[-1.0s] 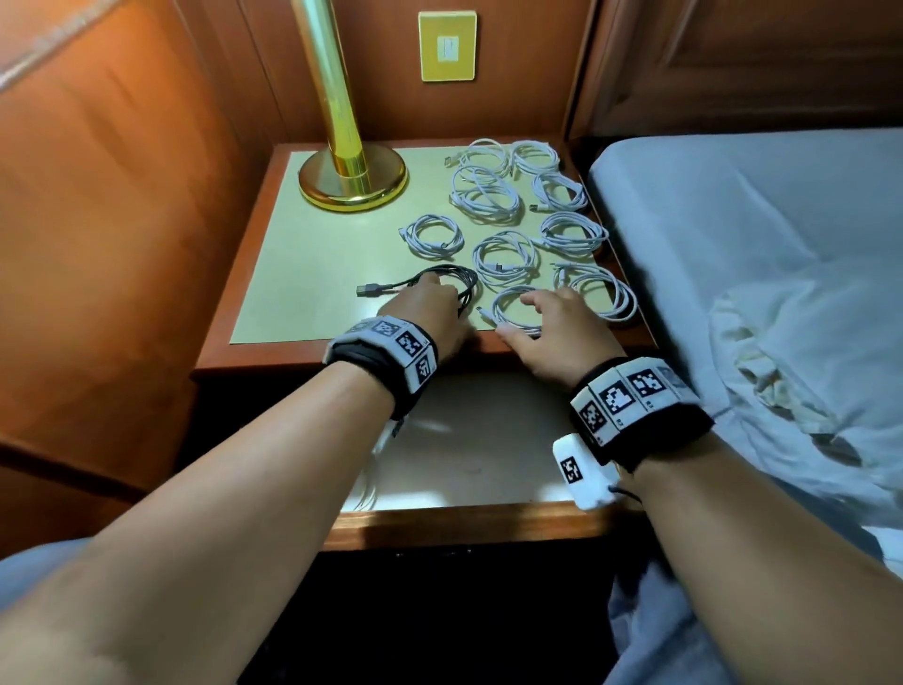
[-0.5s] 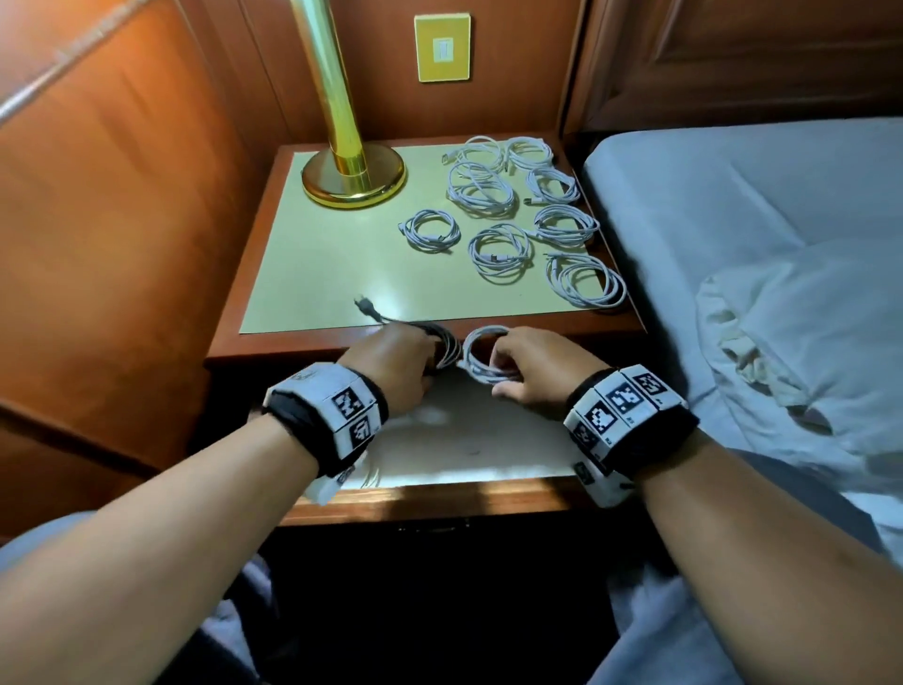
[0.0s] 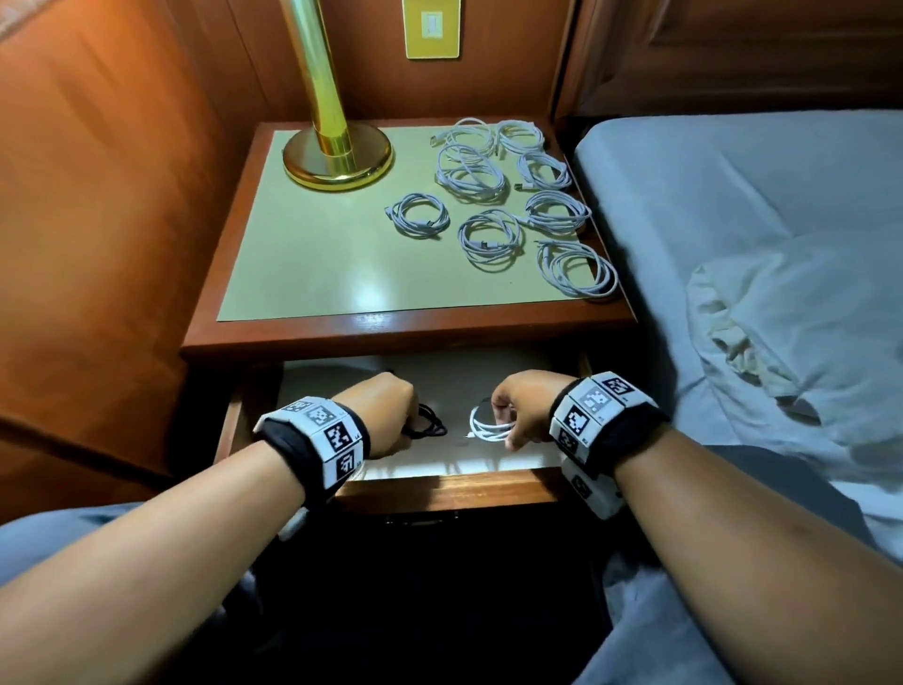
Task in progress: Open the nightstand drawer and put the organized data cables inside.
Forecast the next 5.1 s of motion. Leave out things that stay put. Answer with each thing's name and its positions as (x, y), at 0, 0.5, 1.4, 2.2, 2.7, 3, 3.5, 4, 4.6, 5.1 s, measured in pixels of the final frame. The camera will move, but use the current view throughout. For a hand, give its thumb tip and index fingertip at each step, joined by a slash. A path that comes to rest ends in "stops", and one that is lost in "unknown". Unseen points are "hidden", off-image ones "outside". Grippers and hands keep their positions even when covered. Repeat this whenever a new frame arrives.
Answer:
coiled black cable: (422, 421) (401, 451) stops
coiled white cable: (492, 421) (481, 447) stops
coiled white cable: (491, 237) (491, 237) (463, 287) (473, 401) (452, 405) stops
coiled white cable: (577, 268) (577, 268) (551, 294) (510, 399) (526, 427) stops
small coiled white cable: (418, 215) (418, 215) (418, 215) (418, 215) (418, 215) (427, 215) (429, 344) (336, 431) (338, 439) hidden
coiled white cable: (555, 212) (555, 212) (555, 212) (555, 212) (551, 211) (543, 216) (515, 341) (425, 401) (418, 414) (418, 414)
large coiled white cable: (470, 174) (470, 174) (470, 174) (470, 174) (470, 174) (470, 174) (470, 174) (470, 174) (470, 174) (481, 188)
left hand: (405, 444)/(400, 433) (423, 377)/(426, 382) (461, 330)/(466, 319) (444, 422)/(445, 420) (408, 262)/(410, 232) (410, 236)/(410, 227) (398, 373)/(423, 359) (312, 447)/(334, 428) (433, 277)/(427, 219) (455, 204)/(452, 198)
right hand: (509, 447)/(504, 426) (486, 364)/(488, 363) (541, 328)/(558, 266) (506, 434)/(529, 412) (553, 233)/(567, 214) (545, 238)/(545, 226) (528, 378)/(527, 366) (444, 437)/(428, 418) (539, 261)/(571, 209) (527, 208)/(540, 186)

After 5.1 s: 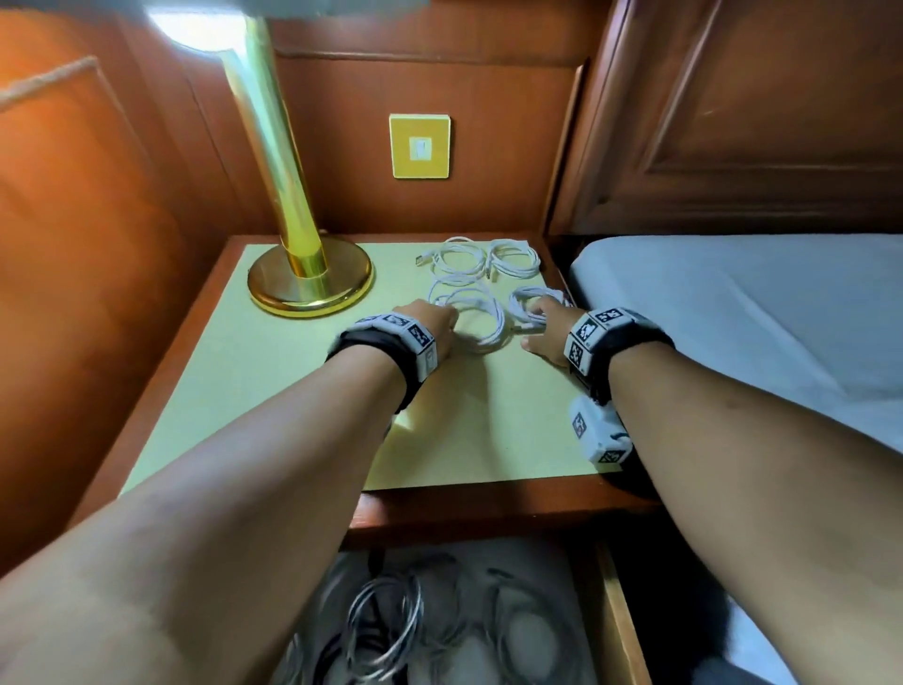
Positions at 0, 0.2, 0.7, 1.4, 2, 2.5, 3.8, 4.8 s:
large coiled white cable: (471, 316) (447, 347) (385, 533) (326, 651) (326, 651) (326, 651) hidden hidden
small coiled white cable: (536, 306) (538, 333) (491, 520) (523, 633) (523, 633) (523, 633) hidden hidden
coiled white cable: (457, 260) (457, 260) (457, 260) (457, 260) (457, 260) (423, 333) hidden hidden
small coiled white cable: (514, 258) (514, 258) (514, 258) (514, 258) (514, 258) (504, 327) hidden hidden
wooden nightstand drawer: (451, 619) (451, 619) (451, 619) (451, 619) (451, 619) (451, 619) (388, 639) (382, 568)
left hand: (440, 338)/(438, 329) (408, 371)/(411, 368) (310, 623)/(337, 609) (383, 466)/(386, 443) (476, 313)/(448, 247) (400, 358)/(397, 353) outside/(330, 622) (286, 563)/(293, 474)
right hand: (524, 340)/(538, 314) (537, 363)/(549, 364) (529, 633)/(527, 631) (544, 460)/(550, 416) (492, 313)/(529, 245) (520, 361)/(525, 346) outside/(473, 589) (505, 551)/(486, 457)

